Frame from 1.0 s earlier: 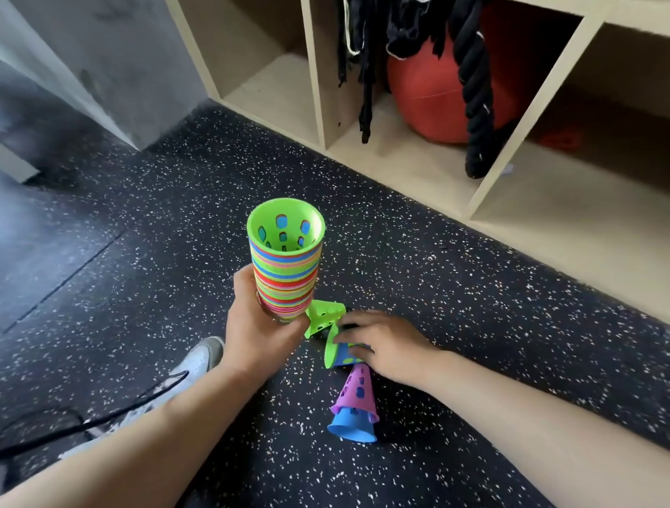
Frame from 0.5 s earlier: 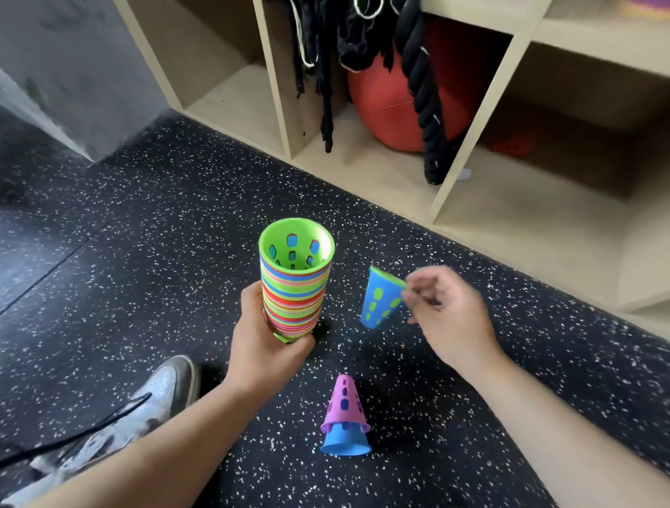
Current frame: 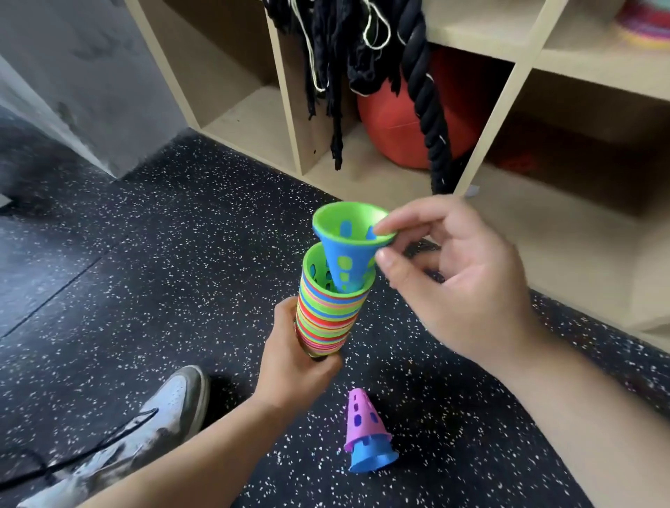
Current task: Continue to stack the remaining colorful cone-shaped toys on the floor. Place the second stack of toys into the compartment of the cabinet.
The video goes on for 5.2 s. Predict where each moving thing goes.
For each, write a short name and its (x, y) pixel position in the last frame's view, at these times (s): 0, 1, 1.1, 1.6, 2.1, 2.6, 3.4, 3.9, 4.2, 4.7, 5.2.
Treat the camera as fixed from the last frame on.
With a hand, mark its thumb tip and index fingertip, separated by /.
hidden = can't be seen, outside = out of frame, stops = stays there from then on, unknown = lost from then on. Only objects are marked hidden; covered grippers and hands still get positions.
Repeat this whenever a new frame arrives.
multicolored cone stack with yellow tip: (330, 309) (223, 316) (231, 316) (319, 301) (333, 307) (333, 330) (384, 297) (425, 256) (530, 185) outside outside
nested blue and green cones: (352, 244) (212, 277) (221, 276) (321, 263) hidden hidden hidden hidden hidden hidden hidden
green perforated cone: (296, 342) (302, 339) (317, 339) (375, 198) (338, 262) (341, 287) (387, 266) hidden hidden hidden hidden
nested pink and blue cones: (367, 432) (367, 432) (367, 432) (367, 432) (367, 432) (389, 411) (464, 214) (449, 210) (639, 93) hidden hidden
left hand: (336, 352)/(312, 306) (257, 355)/(219, 325) (261, 357)/(225, 325) (333, 347)/(308, 305) (343, 357)/(316, 313) (339, 382)/(314, 336) (392, 335)/(375, 290) (418, 306)/(404, 258) (490, 269)/(475, 185) unknown
right hand: (386, 250)/(395, 225) (309, 327)/(288, 330) (317, 323)/(304, 327) (414, 211)/(403, 203) (432, 374)/(419, 344) (410, 402)/(400, 393) (476, 204)/(479, 202) (472, 238)/(477, 209) (615, 181)/outside outside outside

